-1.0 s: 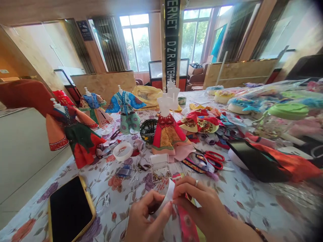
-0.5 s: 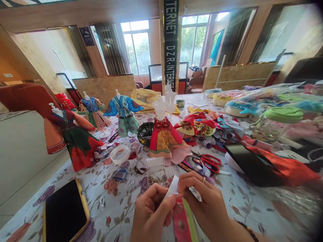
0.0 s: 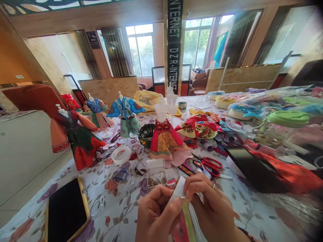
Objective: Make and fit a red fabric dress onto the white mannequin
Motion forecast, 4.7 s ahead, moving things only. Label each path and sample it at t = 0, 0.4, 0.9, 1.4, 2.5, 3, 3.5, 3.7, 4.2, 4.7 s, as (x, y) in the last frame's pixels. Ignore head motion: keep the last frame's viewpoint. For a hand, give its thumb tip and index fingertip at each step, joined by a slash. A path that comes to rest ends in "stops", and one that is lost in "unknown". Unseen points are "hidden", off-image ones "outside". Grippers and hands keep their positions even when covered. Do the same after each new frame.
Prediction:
white double-sided tape roll: (186, 205) (188, 205) (188, 201) (209, 197) (223, 194) stops
pink fabric strip with yellow-green edge: (183, 225) (183, 225) (183, 225) (183, 225) (182, 217) (179, 211) (174, 202) (172, 197) (169, 184) (168, 181)
left hand: (185, 194)/(177, 205) (190, 194)/(180, 204) (188, 190)/(181, 198) (216, 211)/(217, 208) (174, 182)/(179, 177) (172, 182)/(175, 173) (173, 176)/(171, 171) (173, 174)/(170, 168) (168, 166)/(162, 168) (166, 166)/(161, 169)
right hand: (188, 187)/(190, 201) (191, 187)/(193, 201) (203, 173)/(205, 182) (220, 151)/(220, 154) (182, 167)/(178, 169) (177, 171)/(175, 175) (173, 176)/(173, 177) (174, 174)/(172, 173) unknown

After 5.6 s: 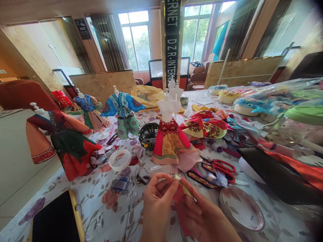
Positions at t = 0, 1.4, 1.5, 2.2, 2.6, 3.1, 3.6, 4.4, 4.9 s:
pink fabric strip with yellow-green edge: (182, 200) (190, 214) (190, 215) (193, 225) (191, 226) (181, 228) (178, 229) stops
left hand: (177, 179)/(169, 181) (185, 186)/(176, 184) (185, 188)/(176, 185) (191, 211)/(187, 204) (183, 213)/(183, 216) (176, 213)/(176, 218) (171, 212)/(173, 221) (168, 214)/(173, 225) (169, 212)/(173, 222)
right hand: (194, 190)/(181, 181) (188, 185)/(184, 187) (188, 187)/(184, 188) (191, 189)/(188, 200) (184, 195)/(179, 199) (184, 212)/(179, 218) (177, 216)/(172, 222) (180, 216)/(172, 224) (176, 215)/(170, 224)

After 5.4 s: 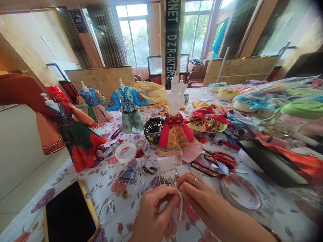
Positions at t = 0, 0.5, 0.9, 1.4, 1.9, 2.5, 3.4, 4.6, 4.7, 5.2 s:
pink fabric strip with yellow-green edge: (186, 208) (187, 209) (188, 211) (188, 211) (188, 211) (190, 212) (190, 206) (192, 212) stops
left hand: (180, 194)/(183, 203) (181, 195)/(182, 203) (178, 197)/(183, 205) (179, 198)/(184, 202) (180, 198)/(185, 204) (182, 198)/(182, 215) (183, 192)/(181, 197) (187, 197)/(187, 199) (186, 198)/(185, 199) (184, 193)/(183, 199)
right hand: (186, 196)/(179, 203) (184, 194)/(183, 206) (188, 197)/(181, 206) (189, 199)/(182, 206) (187, 203)/(180, 204) (200, 210)/(185, 212) (188, 170)/(187, 176) (148, 140)/(149, 133) (153, 140)/(155, 136) (184, 201)/(182, 194)

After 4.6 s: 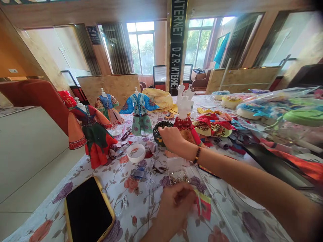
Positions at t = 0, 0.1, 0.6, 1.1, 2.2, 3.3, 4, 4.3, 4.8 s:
pink fabric strip with yellow-green edge: (203, 204) (203, 204) (202, 202) (206, 197) (197, 192) (199, 192) (199, 193) (200, 194) (202, 195)
left hand: (198, 191)/(197, 194) (198, 191)/(196, 194) (195, 186)/(194, 193) (201, 192)/(199, 195) (199, 190)/(201, 192) (203, 192)/(204, 200) (206, 193)/(202, 197) (206, 193)/(206, 199) (208, 195)/(208, 200)
right hand: (159, 140)/(160, 134) (164, 140)/(165, 137) (196, 193)/(193, 189) (196, 180)/(196, 187) (198, 192)/(195, 193) (213, 198)/(205, 202) (213, 203)/(200, 201) (208, 194)/(203, 207) (206, 193)/(202, 208)

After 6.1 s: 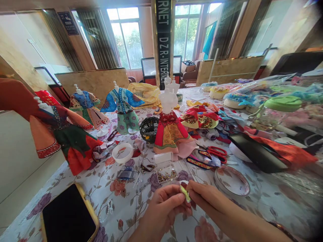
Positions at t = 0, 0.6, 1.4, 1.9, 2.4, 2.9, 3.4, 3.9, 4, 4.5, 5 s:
left hand: (189, 193)/(190, 198) (188, 193)/(187, 196) (191, 196)/(191, 197) (191, 196)/(191, 197) (189, 194)/(190, 195) (188, 192)/(189, 191) (187, 195)/(189, 194) (187, 195)/(188, 194) (186, 194)/(187, 192) (175, 190)/(179, 191) (184, 190)/(171, 186)
right hand: (192, 193)/(189, 206) (191, 193)/(186, 204) (202, 224)/(187, 194) (201, 226)/(185, 193) (198, 222)/(185, 193) (194, 226)/(178, 195) (198, 225)/(186, 192) (196, 217)/(178, 201) (192, 200)/(181, 199) (188, 186)/(192, 205) (188, 186)/(194, 202)

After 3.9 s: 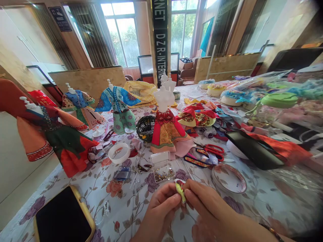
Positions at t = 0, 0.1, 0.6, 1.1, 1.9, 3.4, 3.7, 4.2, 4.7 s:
pink fabric strip with yellow-green edge: (181, 191) (180, 191) (180, 191) (180, 188) (182, 186) (199, 173) (201, 170) (200, 172) (202, 175)
left hand: (183, 195)/(184, 194) (182, 195)/(184, 192) (171, 191)/(175, 192) (181, 191)/(167, 187) (180, 187)/(164, 184) (197, 183)/(205, 172) (204, 182)/(212, 175) (207, 183)/(211, 176) (204, 181)/(214, 180)
right hand: (193, 217)/(174, 201) (188, 200)/(177, 200) (185, 187)/(189, 205) (184, 187)/(190, 202) (190, 194)/(187, 200) (206, 178)/(206, 184) (209, 180)/(210, 182) (211, 184)/(212, 186) (215, 187)/(213, 188)

